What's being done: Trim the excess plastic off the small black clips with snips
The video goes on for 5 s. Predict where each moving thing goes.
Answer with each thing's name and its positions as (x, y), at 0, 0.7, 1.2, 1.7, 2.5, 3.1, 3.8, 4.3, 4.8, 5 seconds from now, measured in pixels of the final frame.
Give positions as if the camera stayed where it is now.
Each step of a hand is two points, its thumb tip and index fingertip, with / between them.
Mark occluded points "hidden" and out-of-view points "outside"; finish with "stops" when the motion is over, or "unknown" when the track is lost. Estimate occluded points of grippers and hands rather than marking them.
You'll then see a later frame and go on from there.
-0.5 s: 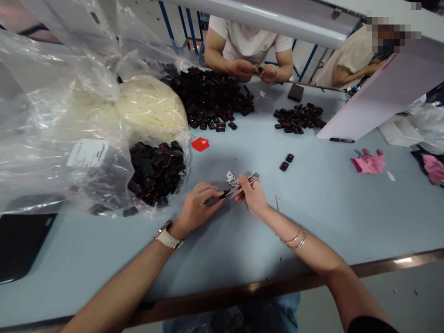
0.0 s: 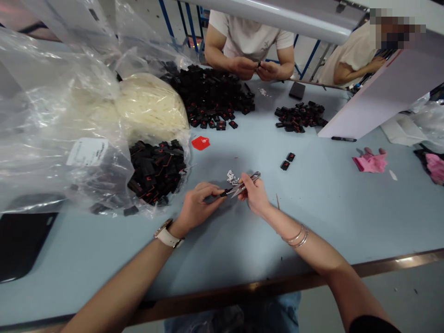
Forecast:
right hand: (241, 171)/(240, 183) (244, 173)/(241, 183) (238, 181)/(236, 187) (241, 174)/(240, 184) (247, 169)/(247, 182) (245, 173)/(243, 183) (237, 177)/(236, 187) (238, 181)/(235, 187) (240, 177)/(237, 186) (236, 180)/(234, 187)

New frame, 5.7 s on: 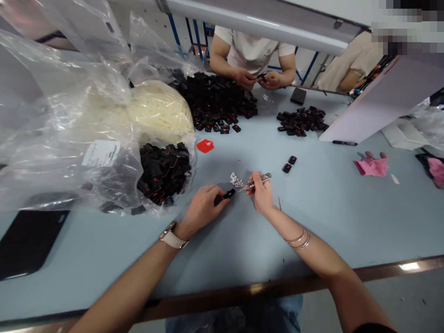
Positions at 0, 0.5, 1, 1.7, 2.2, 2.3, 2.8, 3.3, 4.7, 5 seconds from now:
metal thread snips: (255, 183) (254, 184) (259, 183) (276, 172) (243, 196) (245, 191) (246, 185) (250, 182) stops
small black plastic clip: (287, 168) (287, 168) (287, 168) (259, 186) (235, 200) stops
left hand: (228, 200)/(223, 200) (184, 169)/(188, 175) (225, 196)/(224, 195) (225, 197)/(225, 196) (233, 205)/(233, 198) stops
right hand: (255, 171)/(251, 180) (251, 172)/(248, 182) (256, 170)/(251, 182) (275, 177)/(274, 178) (236, 208)/(238, 199) (234, 199)/(238, 196) (242, 187)/(238, 182) (245, 184)/(243, 184) (245, 185)/(241, 182) (245, 186)/(246, 188)

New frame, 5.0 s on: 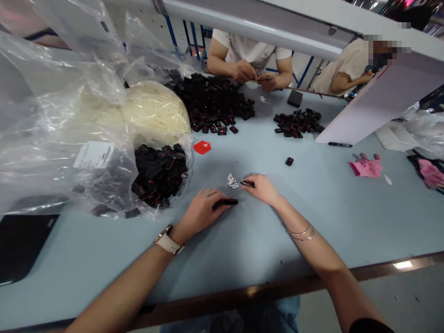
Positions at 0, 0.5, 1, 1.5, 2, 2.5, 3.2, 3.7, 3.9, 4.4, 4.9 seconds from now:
metal thread snips: (247, 183) (248, 184) (246, 188) (244, 189) (243, 193) (237, 198) (240, 194) (238, 196) (243, 188) stops
right hand: (242, 187)/(244, 189) (244, 187)/(242, 189) (243, 191)/(241, 191) (247, 191)/(246, 192) (238, 198)/(234, 195) (234, 201)/(231, 196) (236, 198)/(232, 193) (232, 199)/(232, 195) (232, 192)/(237, 187) (232, 194)/(239, 189) (230, 196)/(236, 191)

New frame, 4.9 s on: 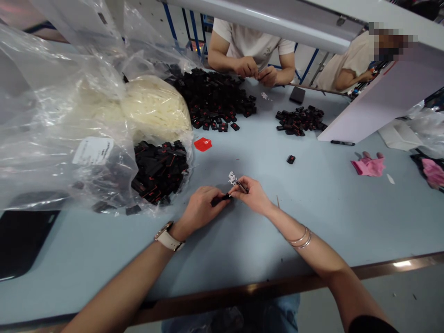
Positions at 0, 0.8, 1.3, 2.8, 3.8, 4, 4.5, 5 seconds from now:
metal thread snips: (241, 187) (241, 187) (241, 187) (248, 190) (247, 191) (245, 196) (244, 198) (249, 194)
right hand: (231, 194)/(237, 189) (231, 194)/(236, 188) (230, 196)/(235, 188) (250, 174)/(240, 190) (244, 183)/(236, 195) (238, 189)/(233, 199) (235, 193)/(233, 201) (244, 187)/(237, 196)

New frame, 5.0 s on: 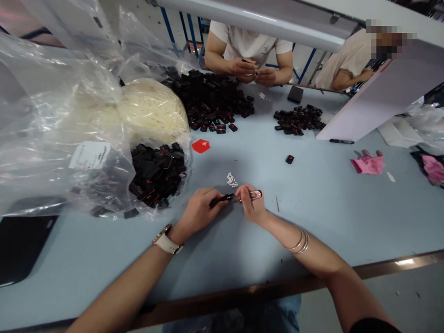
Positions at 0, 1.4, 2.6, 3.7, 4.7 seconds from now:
right hand: (243, 188)/(236, 198) (239, 185)/(234, 197) (239, 188)/(234, 197) (242, 187)/(237, 197) (249, 176)/(245, 193)

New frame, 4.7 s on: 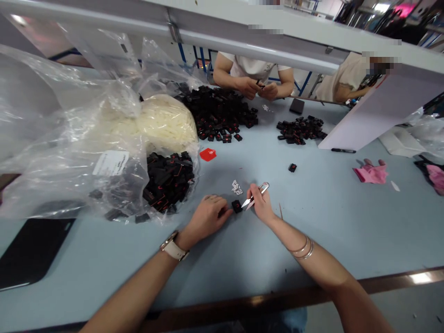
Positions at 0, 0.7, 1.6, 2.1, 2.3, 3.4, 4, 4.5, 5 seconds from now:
metal thread snips: (255, 196) (259, 193) (279, 173) (277, 171) (261, 181) (252, 191) (255, 190) (246, 199) (241, 205)
small black plastic clip: (237, 206) (218, 190) hidden hidden hidden hidden hidden hidden hidden
small black plastic clip: (293, 167) (293, 167) (293, 167) (263, 176) (253, 179) (233, 207) (232, 205) (229, 202) (228, 206)
left hand: (232, 210)/(224, 215) (222, 196)/(222, 192) (229, 206)/(232, 203) (229, 206)/(231, 202) (229, 207)/(231, 197) (231, 208)/(231, 207) (229, 207)/(230, 205) stops
right hand: (253, 183)/(249, 200) (259, 180)/(252, 196) (274, 166)/(267, 175) (277, 174)/(275, 167) (258, 185)/(255, 173) (248, 194)/(244, 192) (249, 190)/(244, 190) (236, 202)/(234, 196) (235, 208)/(232, 199)

